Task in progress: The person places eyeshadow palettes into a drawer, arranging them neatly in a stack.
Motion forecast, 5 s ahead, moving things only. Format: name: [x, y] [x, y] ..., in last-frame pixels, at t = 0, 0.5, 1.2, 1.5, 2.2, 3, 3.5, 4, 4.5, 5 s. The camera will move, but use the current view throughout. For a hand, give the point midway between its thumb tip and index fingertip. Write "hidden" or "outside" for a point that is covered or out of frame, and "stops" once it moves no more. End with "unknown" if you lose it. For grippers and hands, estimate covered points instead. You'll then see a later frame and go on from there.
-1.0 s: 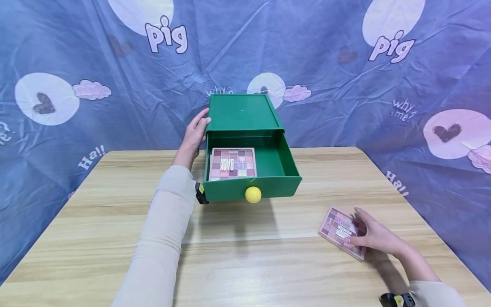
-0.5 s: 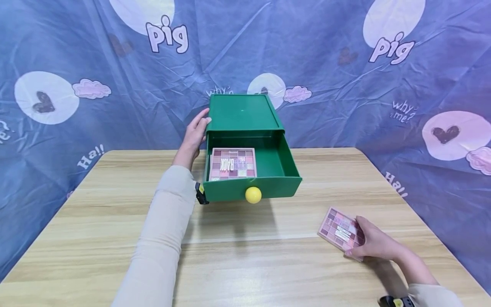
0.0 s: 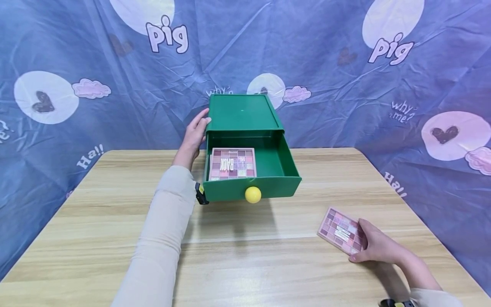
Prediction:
pink eyeshadow palette: [343, 233] [342, 229] [341, 217] [341, 206] [341, 179] [331, 155] [309, 145] [275, 144] [251, 154] [242, 161]
right hand: [360, 244] [362, 236] [364, 224] [364, 210] [365, 183] [355, 158] [332, 147] [296, 144] [271, 150] [261, 155]

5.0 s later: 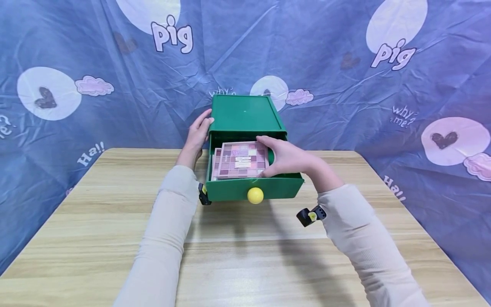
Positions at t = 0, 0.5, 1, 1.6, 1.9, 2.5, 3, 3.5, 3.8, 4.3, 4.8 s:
pink eyeshadow palette: [243, 160] [237, 163] [235, 164] [236, 165] [236, 165] [236, 165] [236, 165] [236, 165] [239, 165] [235, 152] [235, 140]
green drawer with yellow knob: [254, 174] [254, 174] [254, 174] [254, 174] [254, 174] [254, 174] [254, 174] [257, 177] [255, 174] [252, 161] [251, 149]
right hand: [262, 156] [256, 160] [254, 156] [270, 148] [277, 167] [276, 208] [261, 212] [261, 208] [260, 203] [257, 187] [254, 170]

